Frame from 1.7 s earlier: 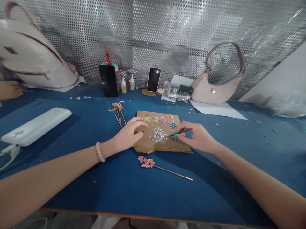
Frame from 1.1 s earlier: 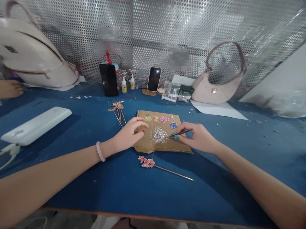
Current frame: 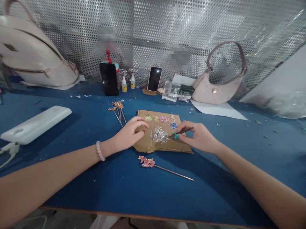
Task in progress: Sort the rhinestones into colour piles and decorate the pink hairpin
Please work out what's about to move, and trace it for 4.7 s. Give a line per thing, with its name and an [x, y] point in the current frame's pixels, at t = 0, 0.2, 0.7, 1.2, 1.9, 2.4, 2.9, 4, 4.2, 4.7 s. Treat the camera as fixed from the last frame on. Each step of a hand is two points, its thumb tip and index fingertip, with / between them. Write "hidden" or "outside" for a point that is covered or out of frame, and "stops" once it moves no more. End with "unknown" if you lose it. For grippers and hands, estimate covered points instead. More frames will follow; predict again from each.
metal tweezers: [182, 131] [182, 131] [181, 132] [180, 132] [181, 131] [166, 116] [169, 120] [170, 124] [172, 125] [172, 127]
right hand: [179, 135]/[177, 134] [179, 135]/[178, 135] [178, 136]/[177, 135] [179, 135]/[177, 135] [178, 135]/[177, 133] [167, 119]/[167, 117] [168, 122]/[168, 120] [171, 127]/[168, 126] [171, 127]/[168, 127] [171, 130]/[168, 129]

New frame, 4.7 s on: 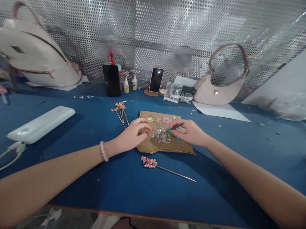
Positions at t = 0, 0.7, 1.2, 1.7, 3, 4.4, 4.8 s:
metal tweezers: [174, 128] [173, 125] [177, 120] [177, 119] [177, 120] [175, 128] [177, 125]
right hand: [173, 131]/[170, 130] [173, 128]/[171, 128] [174, 124]/[174, 124] [175, 122]/[175, 121] [176, 122]/[175, 122] [172, 132]/[170, 131] [174, 130]/[172, 130]

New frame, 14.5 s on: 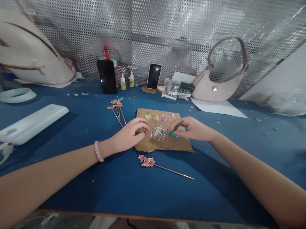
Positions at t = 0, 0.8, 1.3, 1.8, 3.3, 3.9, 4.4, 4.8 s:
metal tweezers: [175, 128] [175, 126] [174, 126] [174, 127] [175, 127] [174, 127] [176, 124] [177, 115]
right hand: [174, 133]/[171, 133] [172, 130]/[171, 130] [172, 131]/[170, 130] [172, 131]/[171, 130] [172, 131]/[171, 130] [172, 131]/[170, 132] [172, 129]/[172, 128] [174, 117]/[174, 116]

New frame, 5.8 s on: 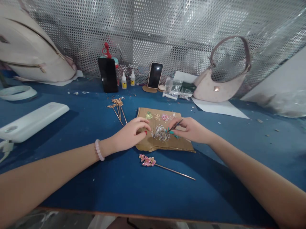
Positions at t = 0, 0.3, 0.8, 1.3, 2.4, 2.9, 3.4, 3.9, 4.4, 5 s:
metal tweezers: [175, 126] [174, 126] [174, 126] [173, 115] [174, 115] [179, 113] [176, 115] [176, 122] stops
left hand: [146, 132]/[150, 133] [146, 132]/[150, 133] [146, 132]/[150, 133] [146, 132]/[151, 133] [146, 132]/[151, 133] [145, 133]/[151, 133] [155, 148]/[162, 152] [154, 165]/[157, 162] [158, 156]/[160, 158] [153, 137]/[162, 141]
right hand: [171, 131]/[169, 131] [171, 131]/[169, 131] [171, 130]/[169, 131] [168, 117]/[169, 116] [170, 118]/[172, 116] [173, 116]/[176, 114] [173, 119]/[171, 118] [173, 125]/[170, 124] stops

